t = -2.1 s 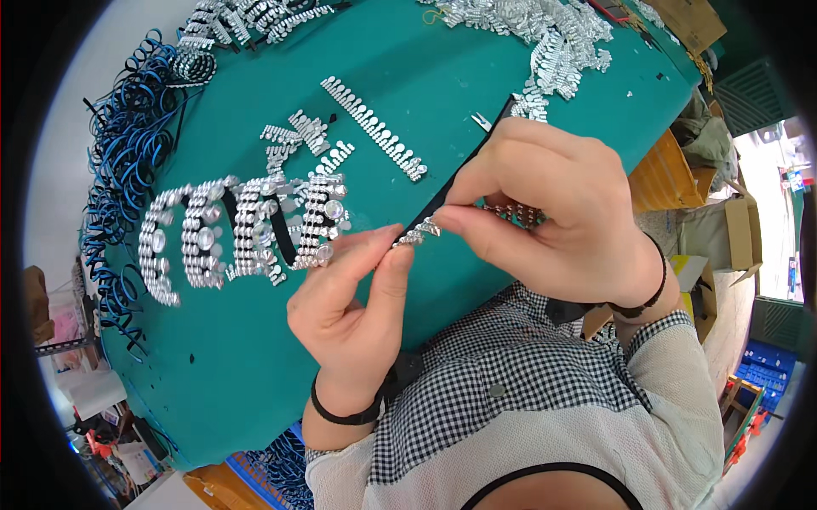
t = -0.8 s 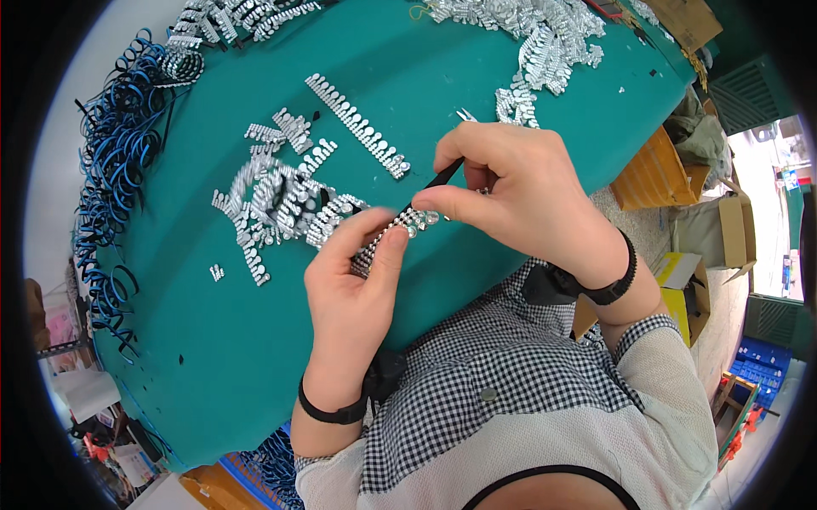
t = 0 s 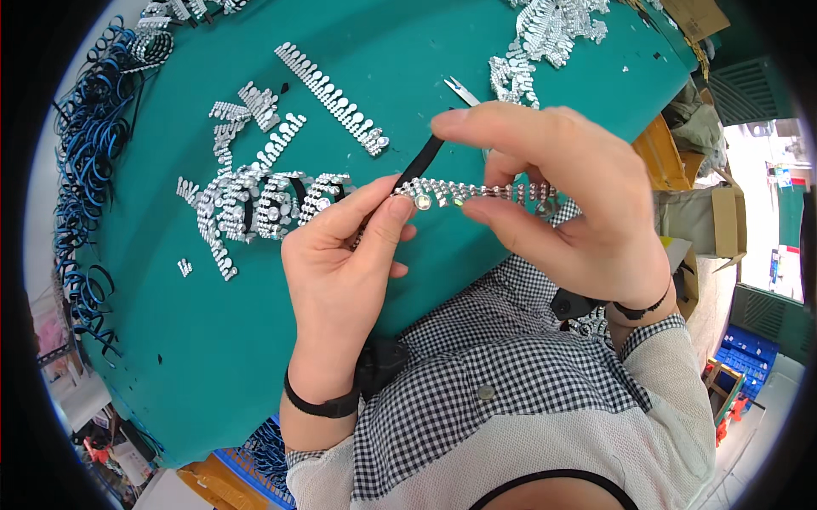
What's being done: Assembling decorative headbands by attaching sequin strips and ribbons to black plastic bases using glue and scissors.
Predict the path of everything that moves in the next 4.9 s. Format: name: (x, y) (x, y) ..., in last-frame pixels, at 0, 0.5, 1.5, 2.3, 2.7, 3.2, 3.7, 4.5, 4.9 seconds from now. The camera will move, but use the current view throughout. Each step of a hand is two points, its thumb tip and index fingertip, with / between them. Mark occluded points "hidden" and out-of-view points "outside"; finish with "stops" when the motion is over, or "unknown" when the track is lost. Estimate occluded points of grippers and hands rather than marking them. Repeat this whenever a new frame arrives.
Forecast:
sequin-covered spiral headband: (281, 207) (279, 201) (289, 221) (251, 208) (256, 204) (244, 211) (248, 197) (256, 187) (248, 194)
clear-handled scissors: (467, 97) (467, 97) hidden (487, 116) (492, 119) (506, 101) (490, 116) (489, 206) (505, 195)
sequin strip offcut: (523, 194) (513, 134) (527, 144) (462, 244) (465, 238) (457, 237) (461, 231) (432, 215) (426, 218)
left hand: (402, 202)/(393, 177) (405, 202)/(398, 185) (434, 192)/(438, 182) (374, 174)/(383, 160) (385, 178)/(351, 144) (356, 173)/(340, 154) (346, 177)/(336, 158) (345, 193)/(339, 174) (345, 201)/(340, 188)
right hand: (491, 198)/(459, 131) (478, 132)/(448, 82) (482, 142)/(465, 97) (502, 171)/(506, 145) (514, 149)/(525, 137) (554, 154)/(519, 143) (518, 157)/(513, 138) (548, 257)/(473, 206) (558, 219)/(483, 190)

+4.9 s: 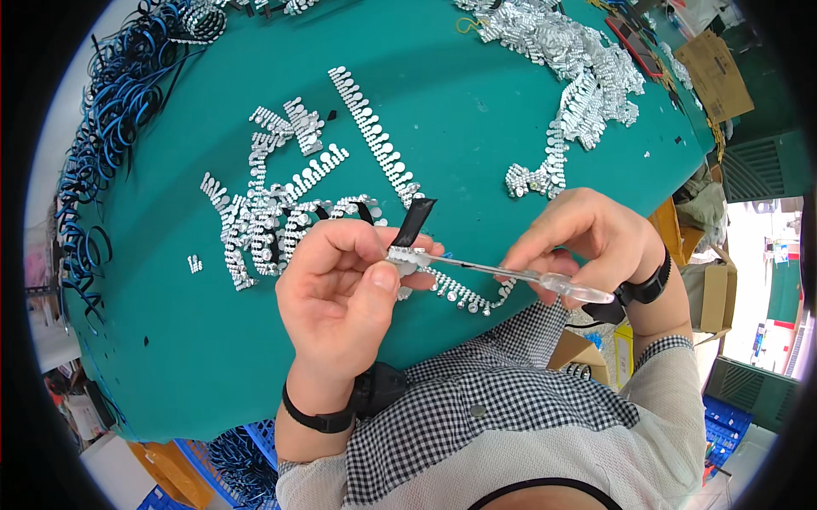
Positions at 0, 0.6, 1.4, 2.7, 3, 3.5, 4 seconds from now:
sequin-covered spiral headband: (294, 229) (294, 243) (303, 234) (290, 241) (289, 243) (261, 238) (252, 241)
clear-handled scissors: (523, 275) (531, 271) (518, 275) (509, 277) (503, 276) (514, 171) (461, 172)
left hand: (387, 260)/(384, 245) (406, 287)/(401, 273) (407, 291)/(405, 276) (405, 284)/(399, 270) (400, 284)/(403, 268) (371, 249)/(365, 239) (371, 217)/(368, 204)
right hand: (564, 303)/(506, 268) (594, 288)/(531, 260) (560, 291)/(504, 277) (564, 307)/(502, 271) (562, 307)/(504, 266) (538, 215)/(505, 176) (480, 189)/(488, 162)

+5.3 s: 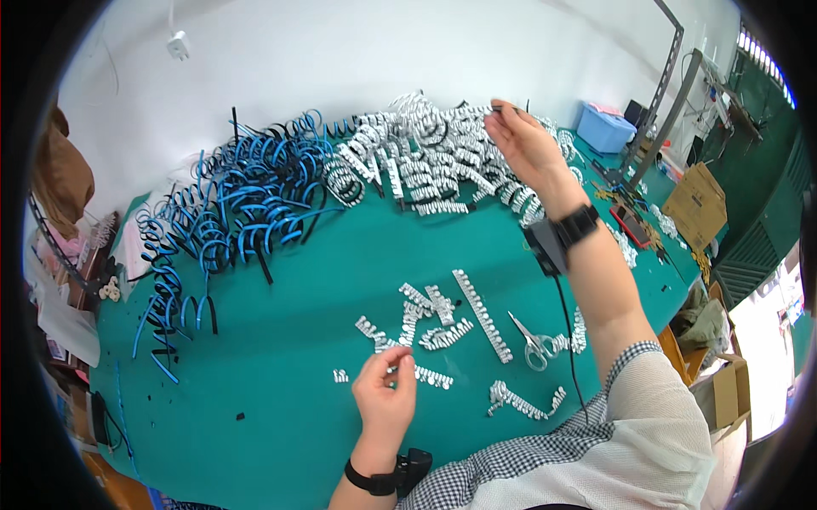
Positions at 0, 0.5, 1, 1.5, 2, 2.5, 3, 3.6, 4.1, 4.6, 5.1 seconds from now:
sequin-covered spiral headband: (425, 124) (415, 157) (410, 150) (348, 196) (322, 317) (307, 312) (285, 305) (309, 308) (327, 311) (352, 239) (420, 162)
left hand: (404, 358)/(404, 349) (410, 356)/(408, 346) (408, 362)/(407, 356) (381, 347)/(384, 333) (343, 351)/(353, 332) (356, 351)/(361, 334) (347, 358)/(348, 336) (354, 359)/(356, 342) (347, 353)/(355, 337) (366, 350)/(395, 343) (375, 345)/(398, 343)
right hand: (505, 111)/(489, 102) (437, 139)/(439, 135) (435, 146)/(433, 141) (444, 247)/(435, 238) (423, 333)/(406, 326) (400, 337)/(387, 339) (396, 348)/(379, 325) (394, 350)/(404, 355) (422, 338)/(405, 352) (435, 234)/(410, 225) (389, 192)/(390, 187)

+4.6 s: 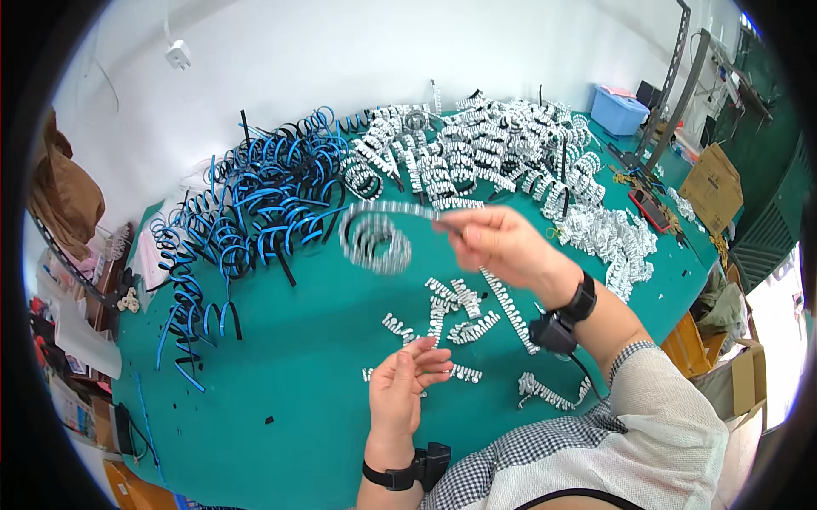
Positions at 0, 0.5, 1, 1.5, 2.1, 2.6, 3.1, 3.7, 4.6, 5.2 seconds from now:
sequin-covered spiral headband: (379, 237) (442, 156) stops
black plastic spiral base: (211, 321) (211, 321) (211, 321) (219, 325) (397, 347) (568, 321) (678, 402) (676, 412) (661, 382) (649, 365)
left hand: (400, 350)/(428, 342) (409, 345)/(431, 341) (319, 360)/(323, 343) (255, 336)/(237, 328) (391, 376)/(383, 367) (532, 384)/(526, 350) (661, 394)/(656, 394) (654, 408)/(656, 402) (645, 396)/(645, 395) (638, 382)/(638, 378)
right hand: (468, 232)/(441, 223) (413, 187)/(414, 182) (431, 340)/(417, 328) (508, 351)/(494, 339) (477, 369)/(454, 355) (570, 330)/(552, 325) (683, 412)/(716, 388) (676, 408)/(671, 405) (661, 388)/(663, 382) (642, 388)/(650, 378)

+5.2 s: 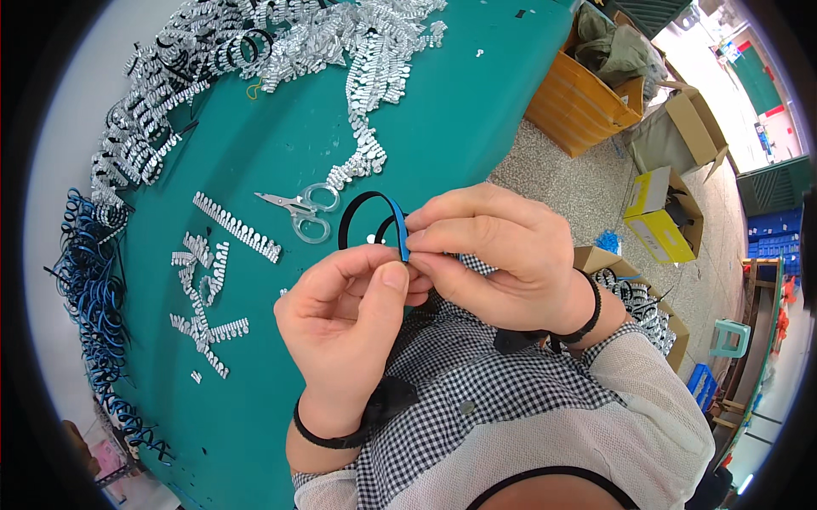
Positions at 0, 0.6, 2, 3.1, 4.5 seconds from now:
black plastic spiral base: (377, 229) (370, 231) (372, 244) (388, 247) (393, 239)
left hand: (391, 263)/(396, 248) (390, 270)/(395, 256) (417, 270)/(411, 261) (420, 265)/(415, 252) (423, 263)/(418, 250)
right hand: (427, 257)/(422, 241) (422, 261)/(416, 245) (435, 253)/(431, 243) (447, 249)/(444, 242) (447, 251)/(451, 243)

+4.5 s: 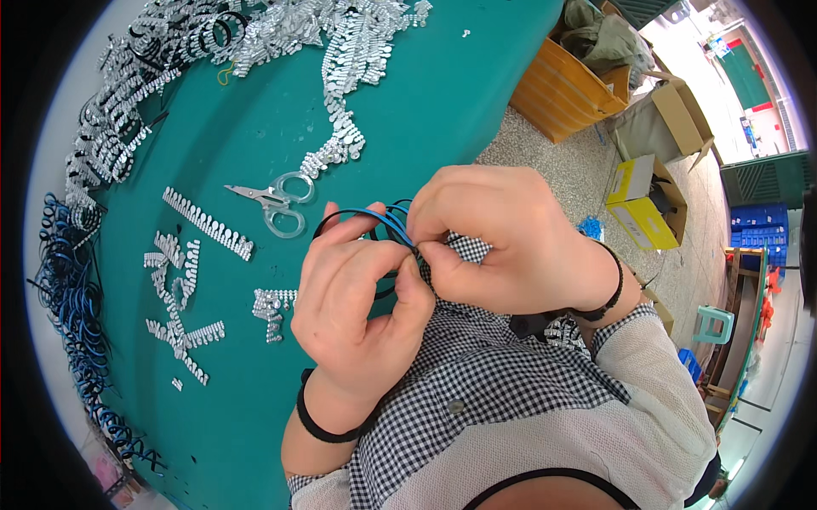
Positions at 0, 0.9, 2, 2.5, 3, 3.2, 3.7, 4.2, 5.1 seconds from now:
black plastic spiral base: (373, 236) (408, 239) (473, 273) (439, 303) (457, 337) (446, 365) (421, 267) (513, 47) (536, 53)
blue tape backing strip: hidden (404, 143) (426, 195) (401, 210) (334, 241) (321, 260) (224, 208) (382, 160) (280, 158)
left hand: (407, 261)/(402, 248) (325, 295)/(324, 281) (415, 249)/(420, 238) (344, 228)/(371, 244) (320, 231)/(357, 249) (322, 256)/(359, 275) (215, 206)/(251, 195) (290, 354)/(281, 355) (278, 268)/(258, 215)
right hand: (434, 249)/(439, 239) (461, 131)/(456, 127) (481, 145)/(470, 152) (501, 190)/(476, 169) (435, 281)/(408, 280) (461, 307)/(423, 323) (510, 240)/(515, 206) outside outside

